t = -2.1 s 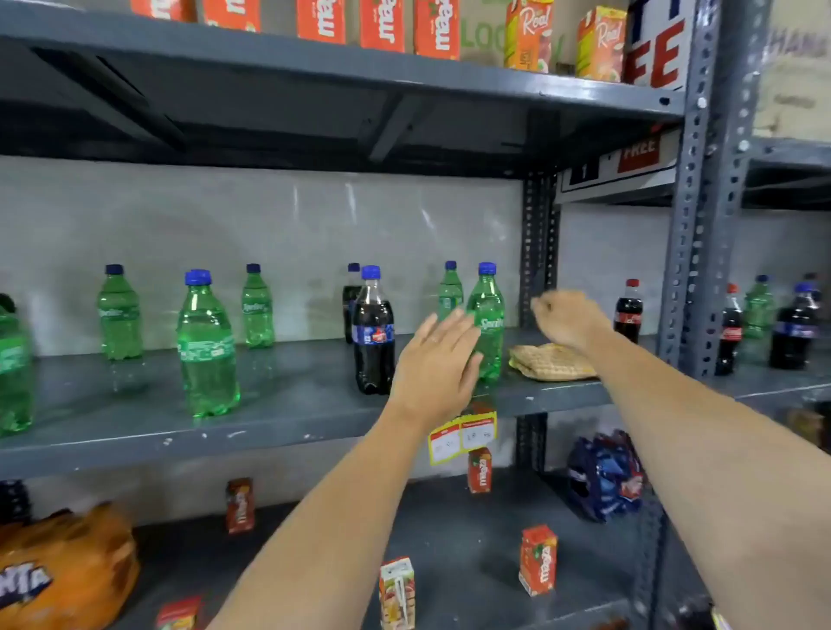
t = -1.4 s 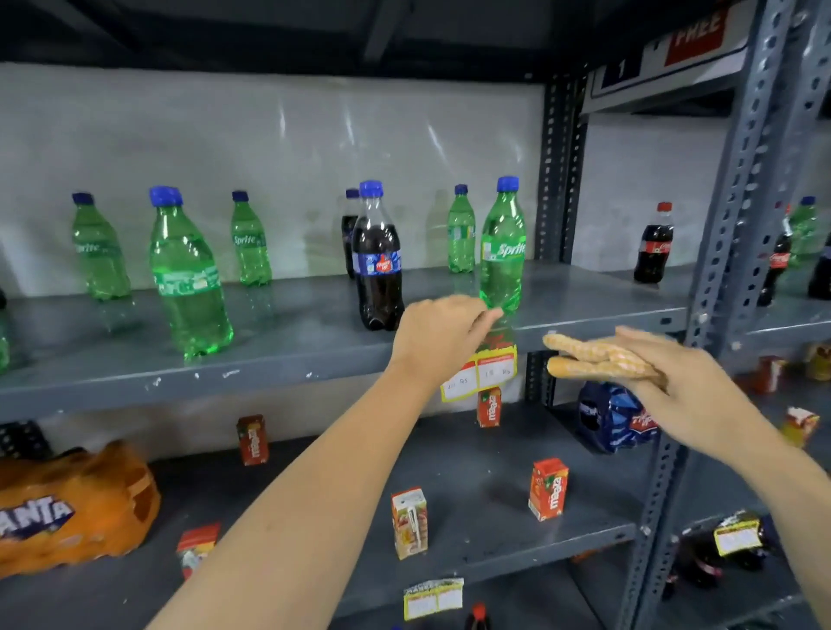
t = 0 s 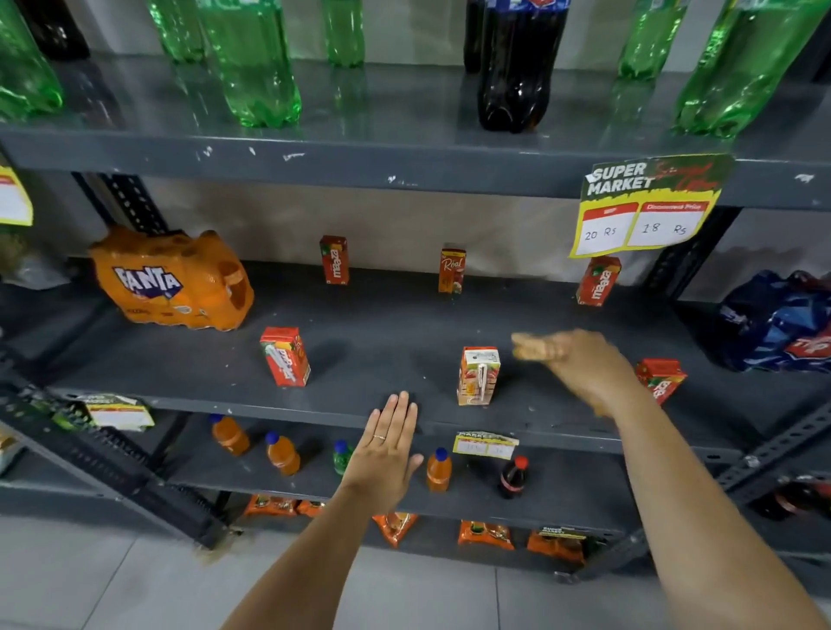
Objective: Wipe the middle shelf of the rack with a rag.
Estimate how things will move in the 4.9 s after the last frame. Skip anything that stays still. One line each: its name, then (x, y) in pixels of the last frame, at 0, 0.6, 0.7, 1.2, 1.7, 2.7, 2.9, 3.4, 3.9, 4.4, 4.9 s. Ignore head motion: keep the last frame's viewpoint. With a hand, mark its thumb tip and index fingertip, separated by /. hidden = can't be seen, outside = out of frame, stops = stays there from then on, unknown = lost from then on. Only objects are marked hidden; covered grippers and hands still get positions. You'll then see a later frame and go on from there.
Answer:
orange checkered rag: (543, 351) (562, 419) (565, 439) (552, 355) (482, 427) (391, 313) (422, 327) (387, 423) (395, 385) (345, 324) (370, 394)
left hand: (417, 453)/(405, 411) (416, 451)/(405, 410) (416, 452)/(406, 410) (416, 452)/(405, 410) (348, 435)/(348, 407) (347, 450)/(336, 389) (348, 448)/(336, 387) (349, 458)/(327, 378) (347, 452)/(331, 381) (229, 430)/(217, 383) (201, 422)/(197, 377)
right hand: (535, 353)/(522, 339) (558, 452)/(514, 408) (545, 464)/(507, 440) (539, 375)/(517, 346) (442, 398)/(436, 404) (392, 319)/(383, 309) (405, 338)/(397, 320) (385, 441)/(343, 422) (393, 414)/(355, 392) (368, 336)/(332, 310) (343, 405)/(340, 384)

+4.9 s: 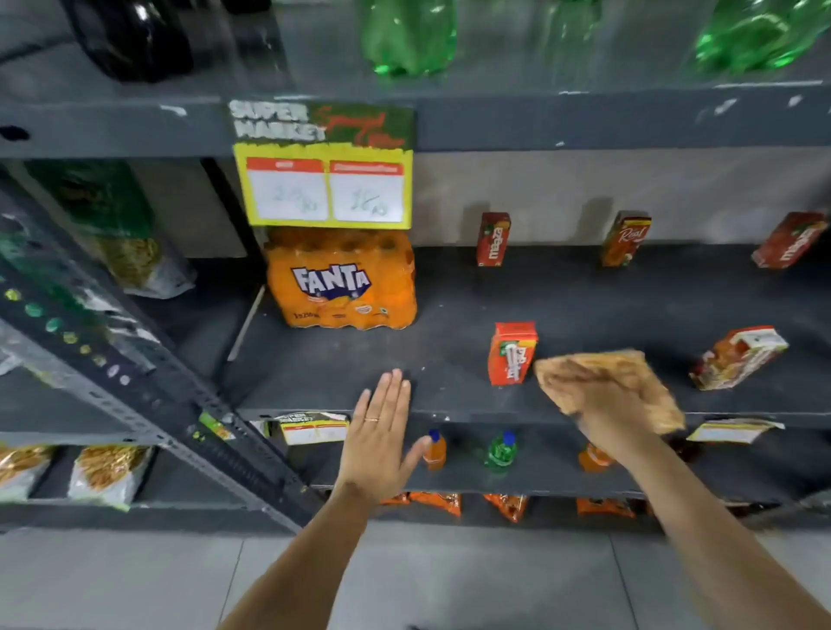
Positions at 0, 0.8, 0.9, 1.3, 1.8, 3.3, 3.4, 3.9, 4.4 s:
orange checkered rag: (608, 387) (300, 347) (326, 354) (405, 358) (400, 361) (446, 337) (428, 351) (441, 293) (406, 400)
left hand: (425, 433)/(399, 384) (259, 368)/(232, 331) (272, 371)/(253, 333) (288, 366)/(279, 339) stops
right hand: (583, 402)/(560, 378) (316, 366)/(284, 361) (340, 375)/(307, 375) (413, 354)/(393, 359) (406, 375)/(372, 377) (428, 360)/(408, 331) (418, 379)/(389, 350) (440, 314)/(411, 293) (446, 417)/(391, 391)

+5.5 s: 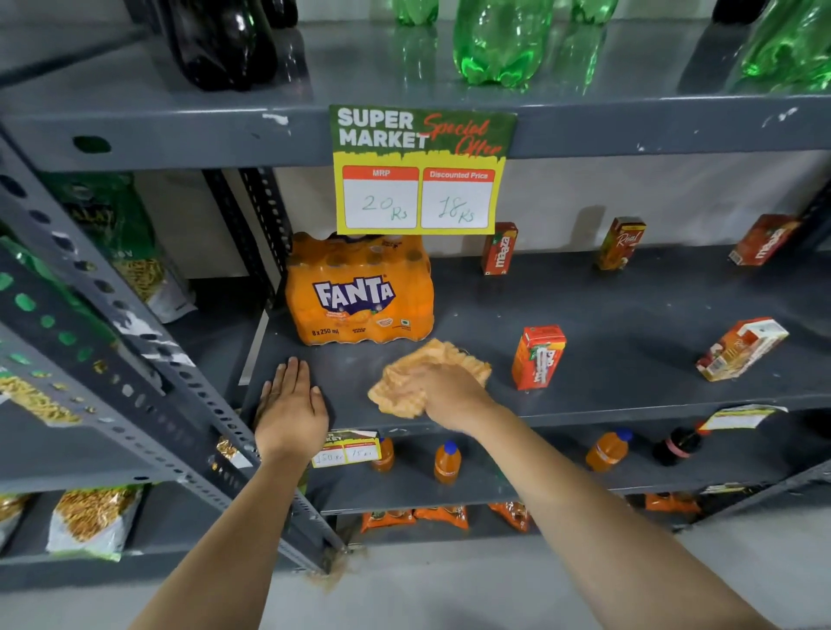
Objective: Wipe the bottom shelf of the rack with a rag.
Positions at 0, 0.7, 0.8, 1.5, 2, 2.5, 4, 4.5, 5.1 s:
orange checkered rag: (426, 377) (539, 246) (502, 235) (441, 273) (506, 300) (543, 250) (611, 291) (646, 399) (638, 376)
left hand: (310, 385)/(297, 359) (460, 361)/(449, 335) (462, 366)/(446, 339) stops
right hand: (433, 388)/(396, 380) (537, 222)/(516, 219) (495, 224)/(475, 219) (430, 278)/(429, 288) (508, 311)/(488, 307) (534, 264)/(533, 250) (639, 297)/(602, 280) (644, 437)/(606, 415) (649, 404)/(606, 385)

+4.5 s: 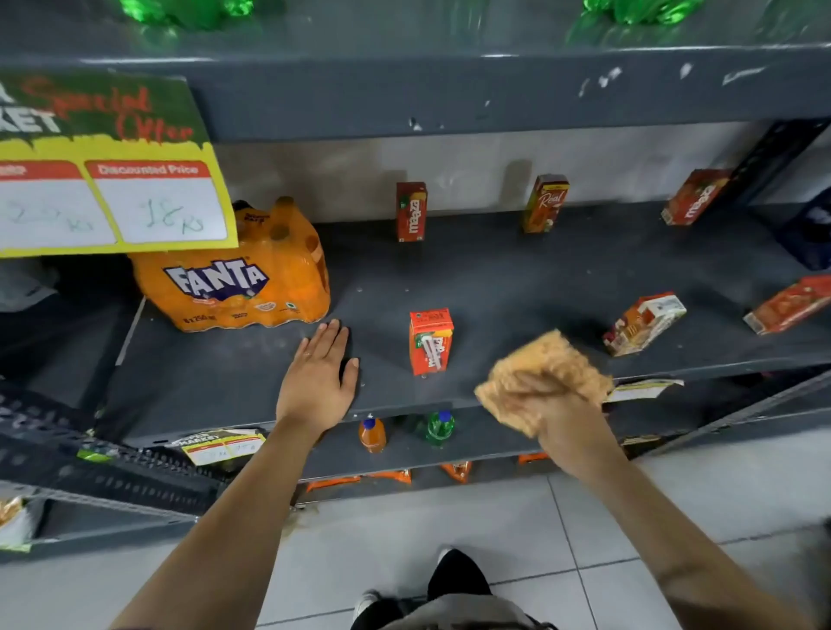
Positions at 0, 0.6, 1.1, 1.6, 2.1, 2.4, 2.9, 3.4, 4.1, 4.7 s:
orange checkered rag: (541, 381) (537, 357) (585, 267) (572, 250) (620, 277) (558, 249) (598, 220) (662, 290) (711, 332) (685, 284)
left hand: (351, 355)/(341, 324) (350, 356)/(339, 323) (489, 429)/(507, 413) (515, 319)/(502, 294) (516, 312)/(491, 287) (515, 315)/(492, 288) stops
right hand: (536, 420)/(501, 398) (545, 385)/(508, 365) (611, 268)/(566, 252) (572, 257)/(545, 258) (618, 271)/(598, 284) (567, 253)/(542, 254) (588, 223)/(584, 221) (663, 309)/(640, 308) (726, 359)/(666, 339) (680, 299)/(657, 286)

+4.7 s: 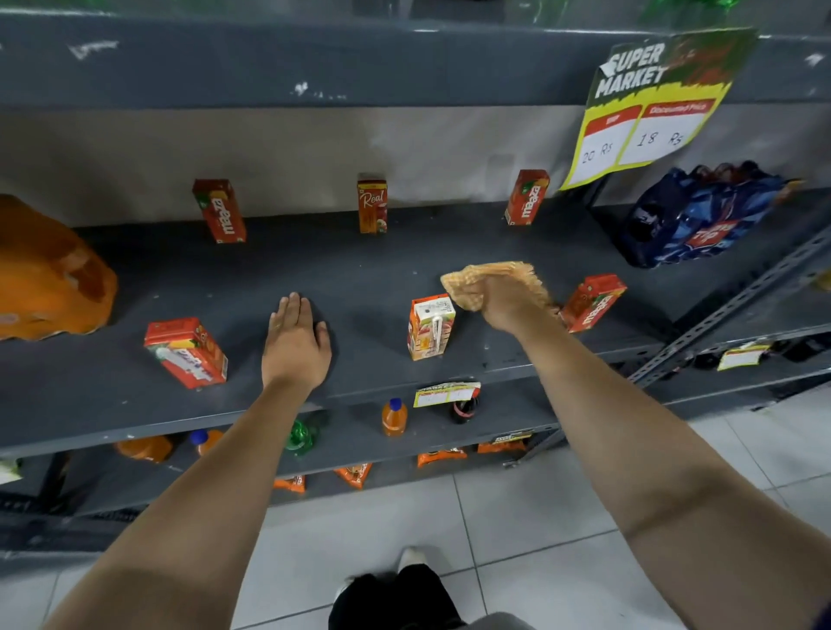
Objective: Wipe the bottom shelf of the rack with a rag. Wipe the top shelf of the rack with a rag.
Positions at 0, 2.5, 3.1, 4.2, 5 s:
orange checkered rag: (496, 284) (466, 220) (542, 239) (495, 254) (558, 242)
left hand: (316, 323)/(297, 298) (509, 317)/(482, 285) stops
right hand: (489, 300)/(476, 287) (468, 213)/(458, 214) (545, 216)/(517, 232) (524, 252)/(494, 269) (560, 245)/(540, 238)

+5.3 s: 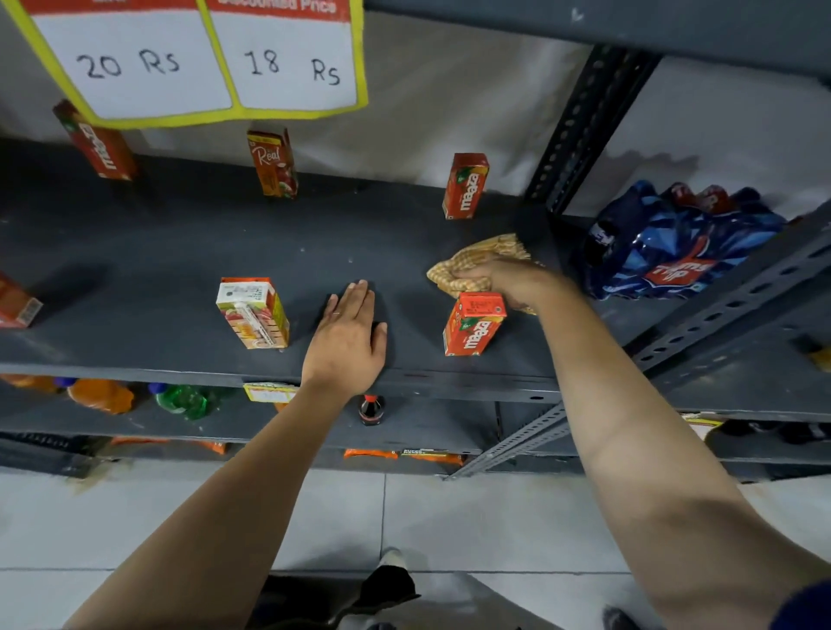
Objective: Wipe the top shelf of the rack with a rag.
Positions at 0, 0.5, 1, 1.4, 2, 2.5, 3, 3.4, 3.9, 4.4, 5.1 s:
orange checkered rag: (480, 266) (546, 306) (548, 331) (507, 382) (554, 286) (535, 361) (511, 422) (547, 347) (540, 302) (519, 368) (498, 427)
red Maaza juice carton: (474, 325) (474, 325) (474, 325) (474, 325) (474, 325) (463, 330) (463, 335) (465, 334) (466, 332) (466, 331) (463, 338)
left hand: (380, 320)/(366, 287) (378, 322)/(368, 288) (378, 322)/(369, 289) (379, 321)/(369, 287) (378, 322)/(369, 290) (378, 323)/(370, 291) (382, 323)/(373, 282) (464, 367)/(465, 308) (475, 354)/(447, 312) (476, 356)/(446, 313) (436, 396)/(407, 329)
right hand: (452, 310)/(461, 277) (509, 326)/(500, 311) (544, 354)/(502, 330) (526, 397)/(475, 389) (519, 289)/(528, 270) (523, 392)/(501, 345) (518, 460)/(476, 414) (567, 371)/(547, 328) (511, 324)/(503, 301) (558, 406)/(520, 366) (511, 482)/(472, 436)

